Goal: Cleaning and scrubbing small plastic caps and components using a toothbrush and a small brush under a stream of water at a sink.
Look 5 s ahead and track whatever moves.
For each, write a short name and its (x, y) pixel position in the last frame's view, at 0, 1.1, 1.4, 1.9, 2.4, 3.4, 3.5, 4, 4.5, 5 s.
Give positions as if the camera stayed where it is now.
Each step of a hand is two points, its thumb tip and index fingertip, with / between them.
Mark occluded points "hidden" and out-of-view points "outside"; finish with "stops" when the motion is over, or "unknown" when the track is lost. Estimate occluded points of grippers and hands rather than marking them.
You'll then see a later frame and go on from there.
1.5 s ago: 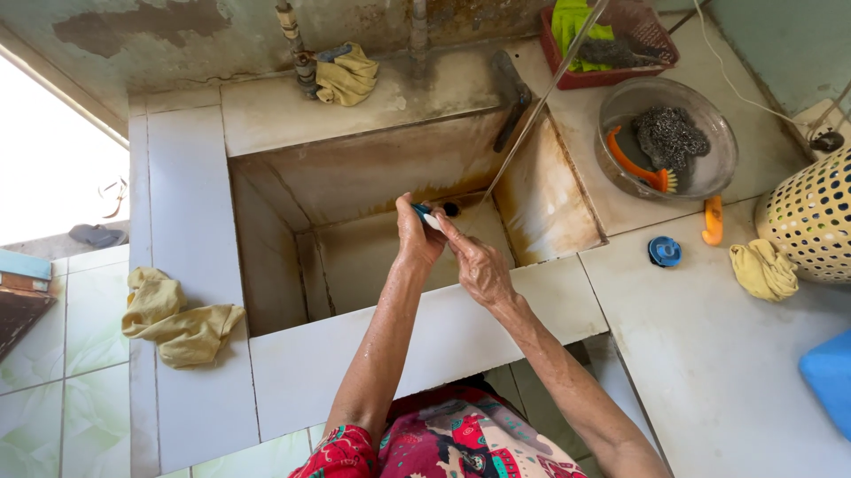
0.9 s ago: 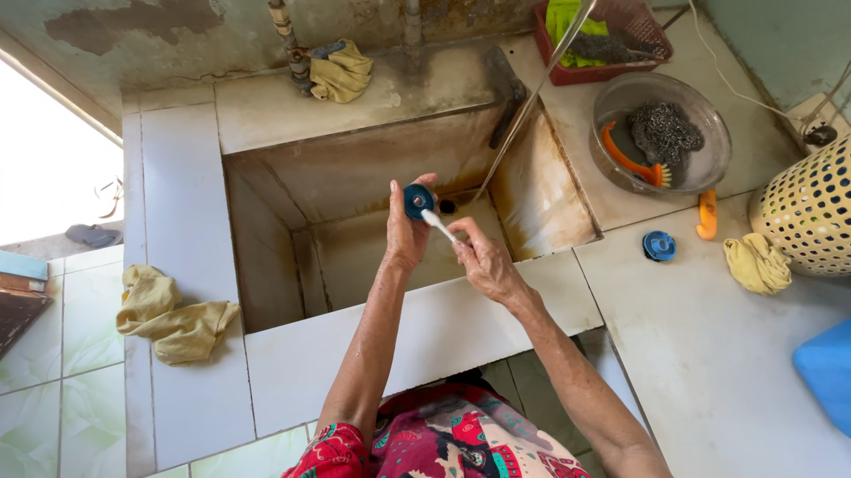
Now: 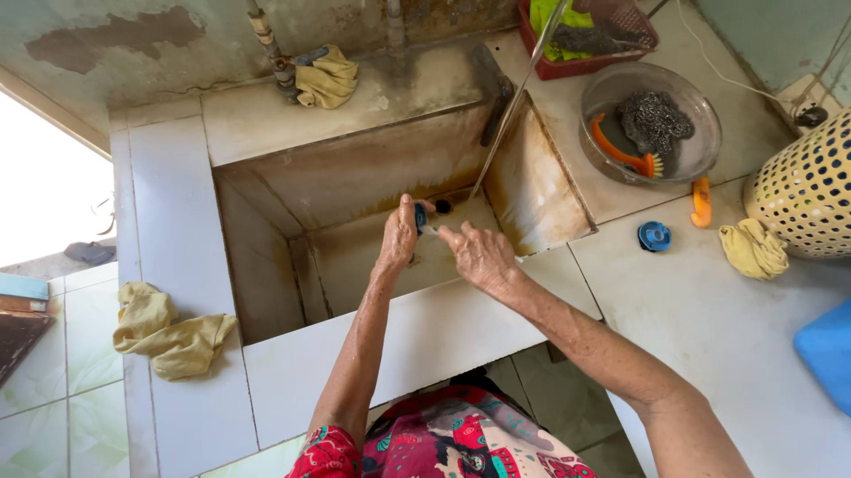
round blue plastic cap: (420, 216) (419, 226) (412, 219) (420, 232) (425, 241) (413, 227) (412, 223) (414, 216) (418, 213) (410, 212)
white and green toothbrush: (444, 235) (445, 248) (428, 248) (459, 247) (463, 227) (438, 260) (428, 253) (448, 236) (448, 236) (449, 229)
left hand: (405, 195)/(430, 210) (406, 207)/(434, 215) (388, 207)/(420, 211) (391, 209)/(431, 230) (408, 222)/(430, 240) (385, 213)/(425, 221) (380, 210)/(425, 215) (381, 204)/(419, 188) (387, 208)/(429, 201) (383, 209)/(421, 201)
right hand: (458, 240)/(445, 233) (459, 250)/(444, 244) (431, 251)/(427, 251) (456, 247)/(444, 244) (449, 236)/(439, 227) (431, 255)/(428, 248) (428, 253)/(425, 251) (443, 236)/(444, 228) (442, 231)/(449, 229) (444, 227)/(450, 225)

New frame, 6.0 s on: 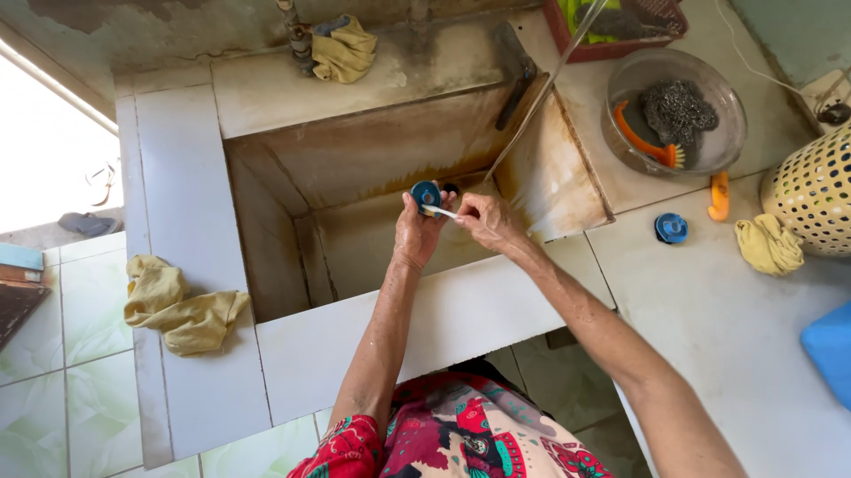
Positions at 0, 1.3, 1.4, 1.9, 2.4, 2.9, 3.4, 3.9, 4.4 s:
round blue plastic cap: (425, 197) (446, 208) (448, 209) (454, 221) (455, 229) (480, 193) (491, 167) (491, 171) (487, 174)
white and green toothbrush: (460, 218) (492, 228) (494, 229) (496, 215) (505, 231) (540, 219) (511, 179) (508, 166) (505, 161)
left hand: (403, 194)/(433, 186) (433, 197)/(455, 198) (434, 197)/(457, 200) (444, 200)/(460, 225) (447, 204)/(460, 235) (469, 179)/(484, 186) (485, 160)/(478, 168) (485, 162)/(479, 163) (482, 162)/(484, 169)
right hand: (453, 220)/(461, 220) (483, 216)/(478, 214) (484, 221)/(475, 219) (486, 211)/(481, 216) (494, 224)/(489, 222) (524, 211)/(526, 215) (496, 172)/(500, 171) (500, 169)/(508, 179) (490, 160)/(501, 169)

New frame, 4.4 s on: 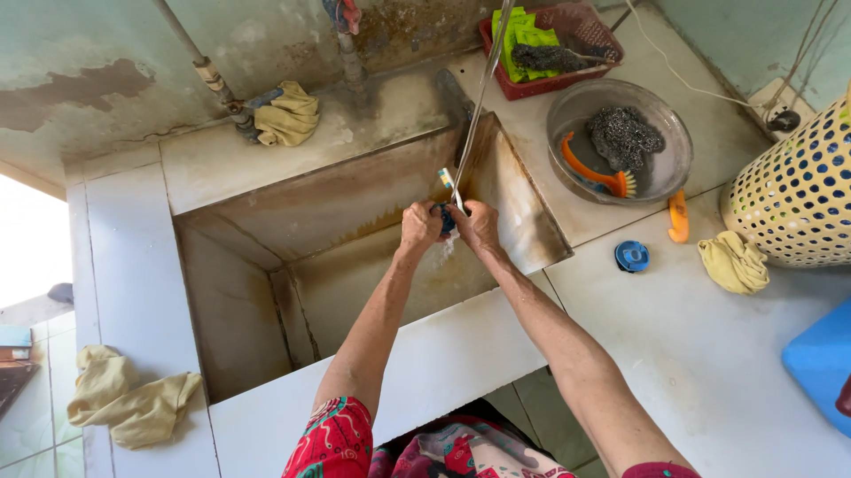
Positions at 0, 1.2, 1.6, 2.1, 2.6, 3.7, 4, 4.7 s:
round blue plastic cap: (445, 219) (447, 214) (452, 225) (441, 209) (453, 219) (378, 246) (341, 267) (347, 264)
white and green toothbrush: (460, 206) (474, 214) (469, 206) (470, 221) (482, 209) (445, 254) (403, 270) (357, 280)
left hand: (439, 207)/(443, 214) (433, 210)/(435, 201) (446, 216)/(449, 210) (430, 210)/(430, 201) (444, 212)/(438, 207) (372, 243)/(371, 221) (312, 264)/(331, 241) (318, 261)/(336, 238)
right hand: (445, 207)/(458, 213) (456, 218)/(456, 213) (457, 209)/(462, 208) (452, 215)/(448, 211) (464, 215)/(467, 215) (429, 247)/(422, 254) (402, 267)/(395, 248) (355, 281)/(338, 264)

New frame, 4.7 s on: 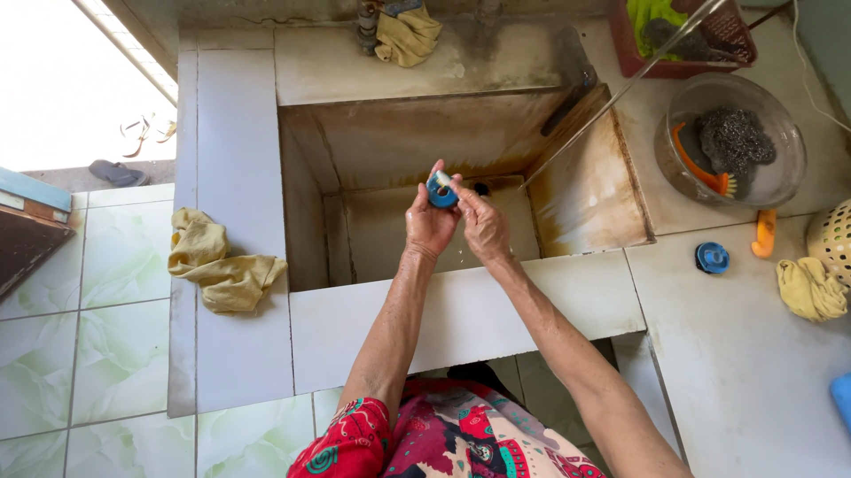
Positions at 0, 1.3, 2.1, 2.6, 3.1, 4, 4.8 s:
round blue plastic cap: (443, 191) (436, 190) (454, 204) (503, 213) (531, 206) (505, 214) (491, 209)
white and green toothbrush: (463, 203) (462, 214) (656, 198) (719, 170) (739, 152) (718, 170) (726, 154)
orange scrub brush with curved handle: (694, 169) (694, 169) (694, 169) (694, 169) (694, 169) (694, 169) (751, 147)
left hand: (417, 181)/(439, 163) (408, 179)/(437, 163) (437, 183)/(458, 190) (511, 212)/(503, 204) (535, 212)/(535, 199) (506, 209)/(503, 202) (492, 203)/(483, 186)
right hand: (459, 205)/(451, 183) (467, 221)/(451, 199) (658, 206)/(663, 189) (732, 179)/(719, 160) (741, 166)/(743, 151) (714, 194)/(707, 175) (737, 158)/(729, 149)

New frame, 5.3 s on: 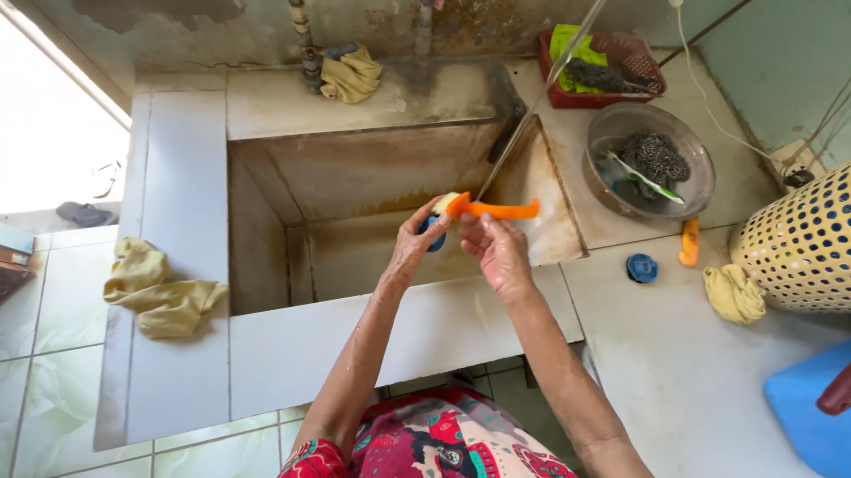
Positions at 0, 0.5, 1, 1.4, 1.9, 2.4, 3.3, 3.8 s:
round blue plastic cap: (432, 232) (381, 233) (361, 229) stops
orange scrub brush with curved handle: (491, 210) (403, 214) (391, 239) (396, 232) (392, 248) (399, 256) (393, 238) (395, 242)
left hand: (444, 215)/(442, 201) (385, 209)/(396, 212) (341, 206)/(358, 222) (340, 213)/(353, 228) (345, 215)/(360, 229) (342, 216)/(360, 231) (347, 208)/(364, 214) (348, 208)/(360, 214)
right hand: (490, 214)/(480, 206) (411, 229)/(412, 201) (393, 247)/(389, 233) (394, 232)/(393, 222) (388, 246)/(387, 237) (397, 256)/(394, 250) (391, 239)/(388, 233) (391, 243)/(389, 235)

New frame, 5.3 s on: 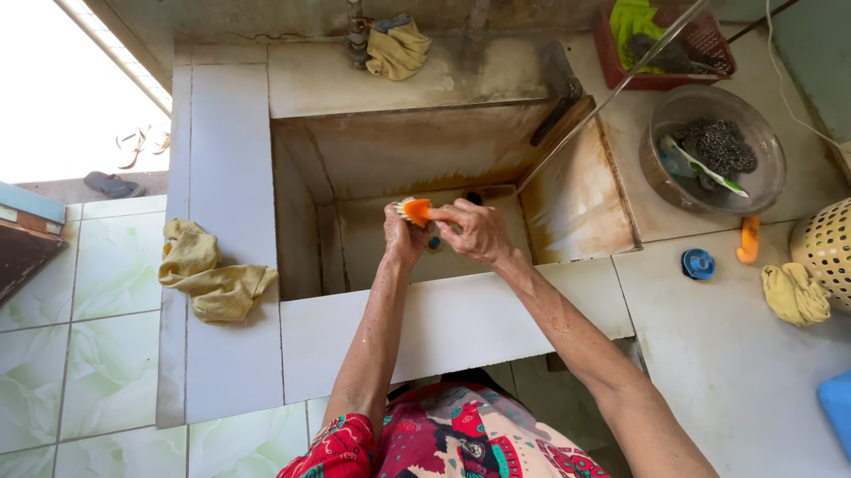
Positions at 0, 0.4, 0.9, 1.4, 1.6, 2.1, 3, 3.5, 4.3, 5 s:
orange scrub brush with curved handle: (439, 215) (460, 217) (426, 205) (436, 204) (454, 216) (454, 219) (429, 210) (447, 211) (473, 225) (479, 212)
right hand: (440, 224)/(432, 212) (460, 225)/(457, 216) (426, 206)/(423, 198) (438, 211)/(434, 202) (454, 222)/(449, 214) (455, 228)/(447, 215) (429, 216)/(425, 206) (448, 218)/(441, 208) (472, 235)/(463, 226) (475, 219)/(474, 210)

